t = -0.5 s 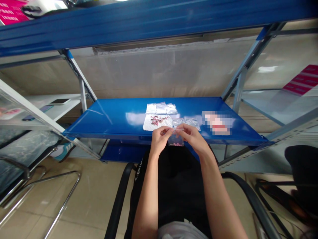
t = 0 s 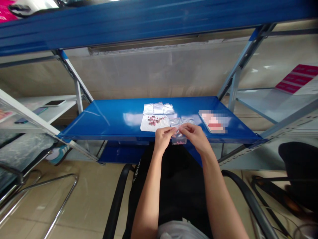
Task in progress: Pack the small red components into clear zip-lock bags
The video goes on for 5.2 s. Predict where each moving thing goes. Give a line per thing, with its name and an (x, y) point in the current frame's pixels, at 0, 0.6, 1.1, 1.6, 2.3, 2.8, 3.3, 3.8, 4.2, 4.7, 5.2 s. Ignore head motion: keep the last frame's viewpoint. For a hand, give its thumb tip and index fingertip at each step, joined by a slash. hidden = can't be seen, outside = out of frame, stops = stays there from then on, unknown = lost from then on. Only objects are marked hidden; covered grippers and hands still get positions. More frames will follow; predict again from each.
clear zip-lock bag with red components: (179, 135) (195, 122) (205, 122) (206, 123) (203, 122) (201, 121) (202, 124) stops
smartphone with red and white screen: (212, 122) (211, 120) (217, 121) (220, 121) stops
left hand: (178, 128)/(179, 130) (193, 123)/(194, 121) (201, 123)/(199, 116) (201, 121)/(199, 121) (185, 127)/(187, 127) (185, 127)/(186, 124) (148, 110)/(147, 108) (145, 112)/(143, 111) stops
right hand: (179, 128)/(180, 130) (206, 125)/(224, 119) (212, 126)/(230, 122) (217, 125)/(230, 122) (197, 127)/(195, 125) (197, 123)/(196, 120) (166, 107)/(164, 106) (156, 113)/(151, 111) (156, 112)/(152, 111) (155, 111)/(152, 108) unknown

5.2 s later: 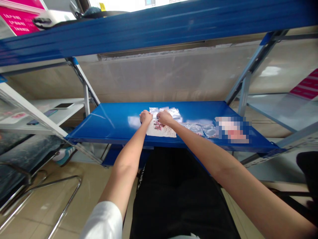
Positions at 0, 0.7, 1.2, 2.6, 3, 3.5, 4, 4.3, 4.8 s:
clear zip-lock bag: hidden (161, 120) (165, 134) (163, 132) (160, 131) (161, 135) stops

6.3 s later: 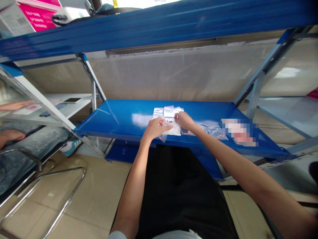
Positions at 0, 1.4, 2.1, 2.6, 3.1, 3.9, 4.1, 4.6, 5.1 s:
left hand: (173, 127)/(167, 124) (170, 126)/(165, 123) (169, 125)/(164, 123) (173, 126)/(167, 123) (171, 126)/(166, 123) (174, 125)/(168, 122) (173, 125)/(168, 121) (169, 123)/(163, 119) (170, 124)/(162, 119)
right hand: (177, 119)/(175, 120) (174, 124)/(171, 124) (173, 119)/(170, 121) (169, 118)/(168, 120) (172, 121)/(171, 121) (169, 120)/(166, 122) (171, 116)/(169, 118) (170, 121)/(168, 122) (167, 124)/(167, 125)

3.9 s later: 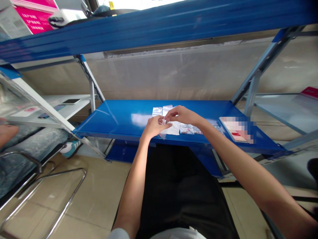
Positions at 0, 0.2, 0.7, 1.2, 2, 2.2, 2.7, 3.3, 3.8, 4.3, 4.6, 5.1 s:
clear zip-lock bag: (163, 131) (161, 131) (159, 130) (158, 130) (161, 131) (162, 131) (159, 130) (159, 130) (161, 130) (163, 131) (164, 133) (175, 136)
left hand: (173, 125)/(167, 121) (172, 125)/(167, 120) (168, 123)/(162, 118) (169, 123)/(161, 119) (170, 124)/(165, 119) (170, 125)/(166, 119) (168, 123)/(162, 118) (167, 122)/(162, 117) (169, 124)/(164, 118) (173, 128)/(169, 121) (173, 128)/(171, 121) (174, 130)/(174, 129)
right hand: (168, 120)/(165, 121) (169, 116)/(167, 118) (169, 121)/(167, 121) (166, 123)/(166, 124) (164, 118)/(167, 121) (164, 119)/(164, 122) (170, 117)/(168, 118) (169, 121)/(167, 121) (167, 114)/(167, 116) (166, 119)/(171, 126) (169, 129)/(172, 131) (179, 131)/(182, 129)

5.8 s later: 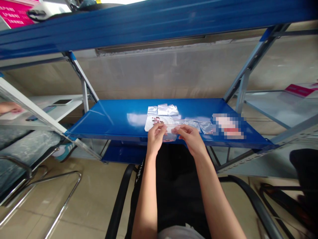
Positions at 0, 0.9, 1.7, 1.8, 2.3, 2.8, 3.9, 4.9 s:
clear zip-lock bag: (170, 133) (170, 135) (172, 136) (172, 136) (166, 126) (153, 108) (157, 109) (151, 107)
left hand: (167, 126)/(166, 127) (168, 128)/(168, 130) (172, 129)/(172, 130) (172, 129)/(171, 130) (164, 124)/(165, 123) (152, 110)/(150, 106) (175, 126)/(180, 124) (150, 108)/(150, 109)
right hand: (175, 127)/(176, 129) (173, 128)/(175, 130) (172, 130)/(173, 132) (172, 131)/(174, 132) (169, 119)/(170, 119) (155, 112)/(157, 108) (193, 125)/(191, 124) (159, 109)/(157, 108)

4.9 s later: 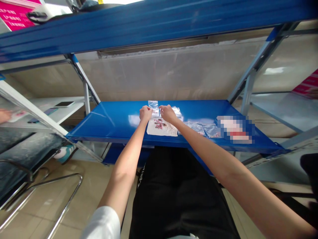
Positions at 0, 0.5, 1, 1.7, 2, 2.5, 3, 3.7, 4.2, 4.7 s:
clear zip-lock bag: (154, 108) (181, 119) (186, 127) (183, 130) stops
clear zip-lock bag: hidden hidden hidden (166, 111) (165, 111) (169, 107) (173, 133) (164, 127) (165, 128) (159, 125)
left hand: (152, 110)/(152, 111) (182, 124)/(178, 118) (182, 128)/(181, 127) (162, 114)/(161, 112) (162, 115)/(161, 114) (166, 108)/(163, 106) (170, 135)/(171, 126) (168, 134)/(163, 117) (172, 133)/(165, 119) (165, 127)/(161, 122)
right hand: (161, 111)/(159, 109) (186, 120)/(186, 119) (190, 127)/(187, 124) (173, 112)/(171, 108) (172, 113)/(169, 109) (172, 110)/(171, 106) (182, 131)/(183, 125) (165, 127)/(170, 130) (169, 128)/(172, 132) (170, 124)/(168, 124)

